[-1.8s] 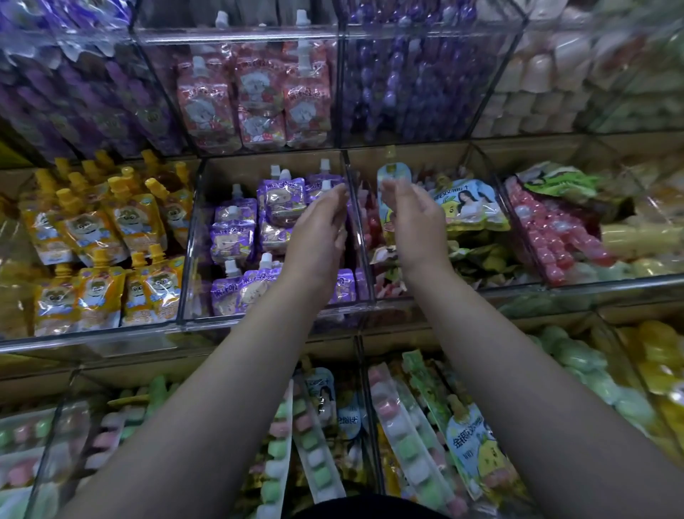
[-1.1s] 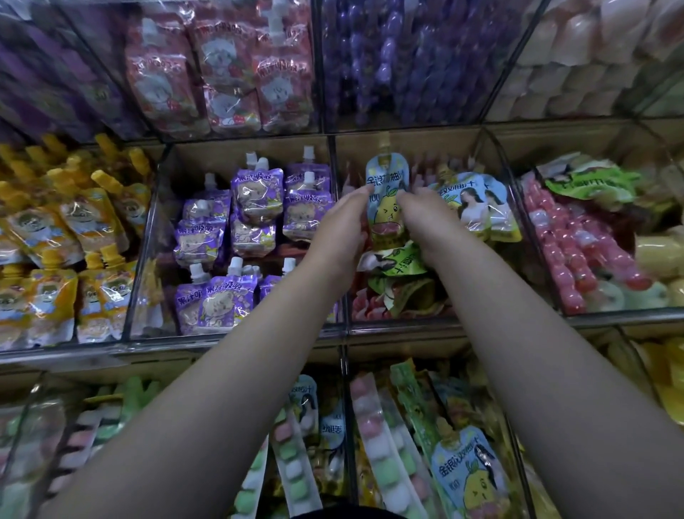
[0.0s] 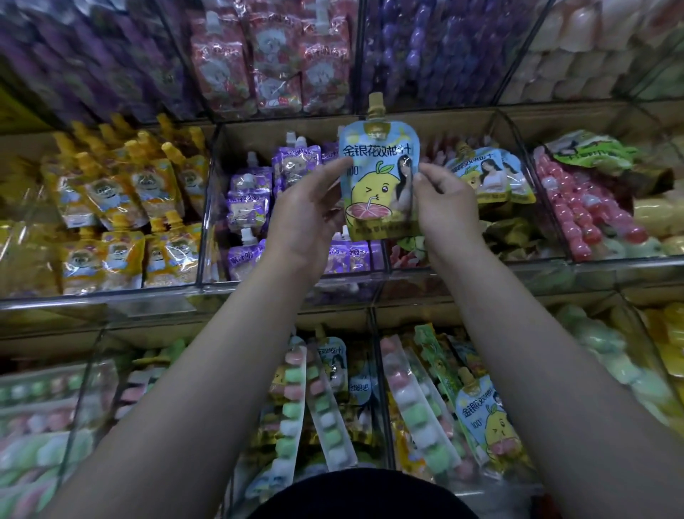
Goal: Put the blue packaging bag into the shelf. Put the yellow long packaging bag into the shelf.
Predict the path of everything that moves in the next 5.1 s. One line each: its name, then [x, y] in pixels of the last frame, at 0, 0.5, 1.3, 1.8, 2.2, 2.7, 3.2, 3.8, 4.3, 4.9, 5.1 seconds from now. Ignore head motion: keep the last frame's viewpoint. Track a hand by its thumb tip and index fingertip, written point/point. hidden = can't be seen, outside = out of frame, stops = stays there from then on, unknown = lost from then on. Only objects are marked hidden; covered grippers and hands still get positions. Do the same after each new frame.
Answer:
blue juice pouch with yellow cartoon fruit: [378, 175] [315, 210] [309, 318] [328, 352] [347, 364] [342, 363] [347, 367] stops
long yellow-backed pastel jelly strip: [290, 415] [290, 415] [290, 415] [290, 415] [290, 415] [290, 415] [289, 406] [285, 407] [276, 416] [250, 454] [239, 456]
left hand: [337, 170]/[357, 165] [250, 203]/[282, 194] [239, 301]/[277, 315] [267, 337]/[297, 359] [302, 357]/[326, 368] [324, 365]/[331, 368] [289, 369]/[296, 363] [295, 383]/[295, 363] [280, 393]/[290, 383] [248, 422]/[263, 414] [237, 419]/[248, 417]
right hand: [417, 174]/[404, 167] [354, 205]/[345, 198] [343, 314]/[323, 315] [359, 344]/[341, 347] [370, 357]/[361, 367] [340, 369]/[370, 343] [305, 390]/[305, 387] [289, 389]/[281, 388] [286, 398]/[293, 383] [268, 420]/[264, 417] [257, 419]/[253, 417]

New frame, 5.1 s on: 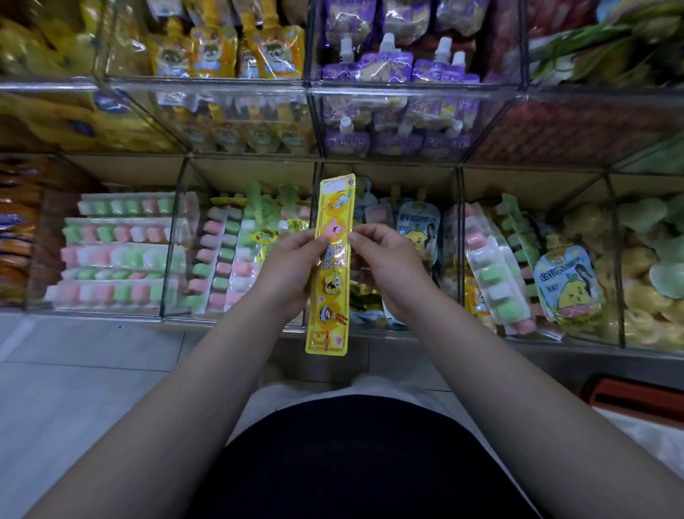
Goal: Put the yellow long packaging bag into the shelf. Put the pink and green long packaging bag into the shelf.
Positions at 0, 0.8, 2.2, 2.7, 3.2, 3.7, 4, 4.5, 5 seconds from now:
long yellow-backed pastel jelly strip: [331, 264] [210, 243] [226, 245] stops
long yellow-backed pastel jelly strip: [377, 216] [377, 216] [377, 216] [377, 216] [377, 216] [384, 239] [387, 244] [326, 237] [234, 226]
left hand: [328, 237]/[338, 236] [216, 229]/[224, 224] [236, 195]/[254, 188] [326, 215]/[335, 209] [372, 235]/[381, 233] [373, 246]/[390, 252] [373, 249]/[385, 243] [320, 233]/[326, 218] [237, 226]/[245, 212]
right hand: [350, 235]/[344, 235] [232, 234]/[237, 231] [273, 199]/[265, 199] [361, 222]/[352, 223] [400, 239]/[397, 244] [379, 256]/[389, 256] [386, 247]/[382, 246] [338, 236]/[332, 234] [252, 235]/[250, 229]

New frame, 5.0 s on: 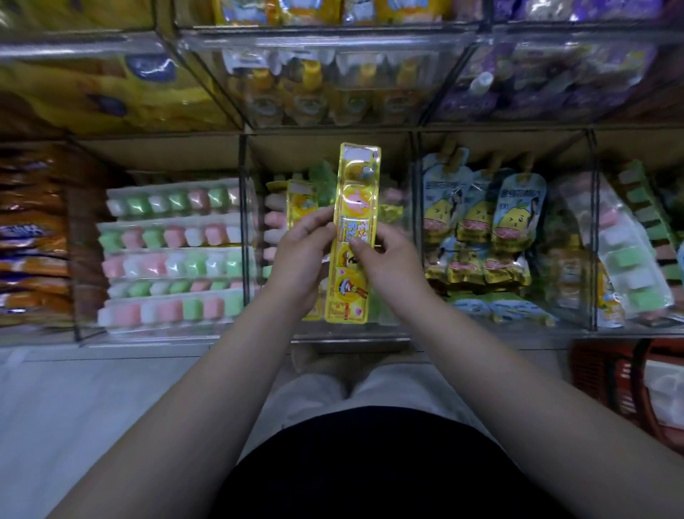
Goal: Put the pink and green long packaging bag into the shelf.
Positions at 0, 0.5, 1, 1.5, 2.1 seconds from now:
long yellow-backed pastel jelly strip: [353, 233] [308, 241] [301, 237] [304, 237] [295, 218]
left hand: [334, 225]/[344, 207] [306, 245]/[319, 237] [306, 256]/[320, 237] [312, 257]/[327, 239] [297, 248]/[299, 231]
right hand: [351, 234]/[347, 227] [312, 241]/[322, 224] [314, 257]/[323, 233] [312, 253]/[319, 238] [304, 255]/[295, 236]

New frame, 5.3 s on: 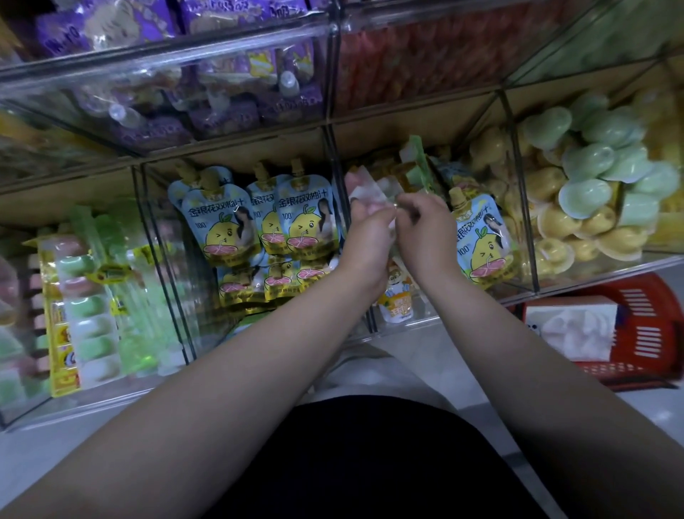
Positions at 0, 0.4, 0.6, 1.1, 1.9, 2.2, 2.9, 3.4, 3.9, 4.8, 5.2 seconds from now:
long pink and green jelly strip: [372, 198] [388, 228] [375, 231] [292, 243] [74, 294] [74, 310] [67, 309] stops
long pink and green jelly strip: hidden hidden hidden [415, 243] [415, 243] [415, 243] [415, 243] [415, 243] [415, 243] [385, 201] [394, 196]
left hand: [394, 213]/[376, 191] [378, 223]/[390, 213] [360, 222]/[375, 196] [285, 222]/[286, 197] [72, 263]/[87, 267] [58, 291]/[67, 269] [30, 288]/[46, 259] [94, 236]/[119, 208] [287, 176]/[295, 159] [376, 202]/[405, 207] [370, 194]/[391, 192]

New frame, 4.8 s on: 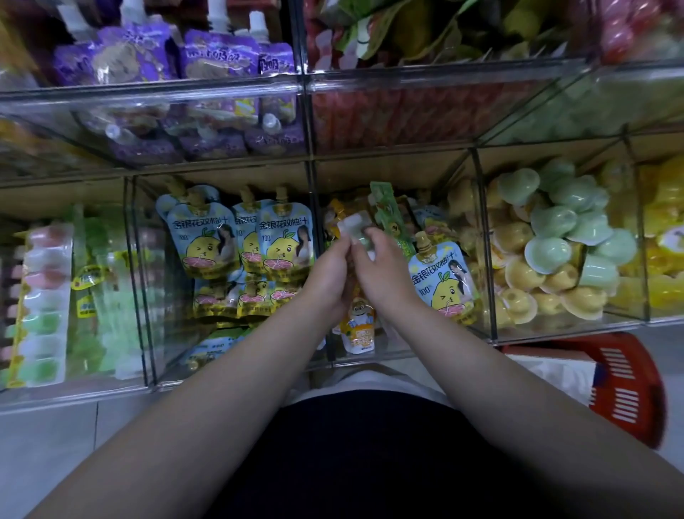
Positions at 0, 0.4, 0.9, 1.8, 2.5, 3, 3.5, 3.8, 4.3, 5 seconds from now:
long pink and green jelly strip: [358, 235] [365, 232] [321, 272] [97, 304] [65, 274] [61, 272] [45, 310] [42, 304] stops
left hand: [348, 236]/[374, 244] [342, 228]/[364, 228] [312, 249]/[324, 221] [68, 298]/[75, 255] [39, 279]/[56, 253] [38, 283]/[45, 254] [2, 282]/[20, 254] outside/[17, 233] [79, 242]/[116, 221] [264, 216]/[275, 199]
right hand: [351, 236]/[360, 227] [364, 222]/[356, 207] [322, 233]/[314, 201] [48, 293]/[83, 257] [39, 299]/[60, 269] [53, 289]/[63, 287] [21, 282]/[47, 260] [2, 267]/[27, 244] [113, 256]/[130, 233] [298, 217]/[301, 202]

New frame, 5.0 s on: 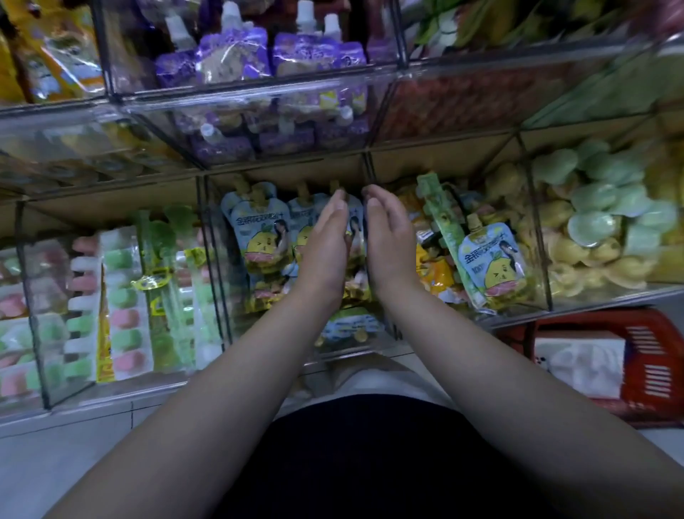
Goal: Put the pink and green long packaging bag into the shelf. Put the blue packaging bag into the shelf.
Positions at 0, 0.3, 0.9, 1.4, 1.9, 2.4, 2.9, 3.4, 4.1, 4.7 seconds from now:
long pink and green jelly strip: [449, 235] [449, 235] [430, 206] [429, 241] [383, 245] [278, 267] [158, 291] [130, 299] [114, 279] [114, 279]
left hand: [339, 202]/[341, 188] [395, 190]/[387, 183] [422, 197]/[427, 203] [414, 197]/[427, 193] [372, 226]/[389, 212] [275, 248]/[280, 224] [147, 264]/[152, 243] [114, 277]/[125, 252] [131, 246]/[146, 223] [259, 213]/[269, 198]
right hand: [371, 201]/[368, 188] [410, 189]/[408, 176] [427, 224]/[429, 216] [426, 204]/[416, 202] [394, 209]/[379, 207] [294, 229]/[279, 230] [173, 263]/[173, 247] [128, 285]/[151, 259] [158, 257]/[162, 242] [295, 221]/[296, 205]

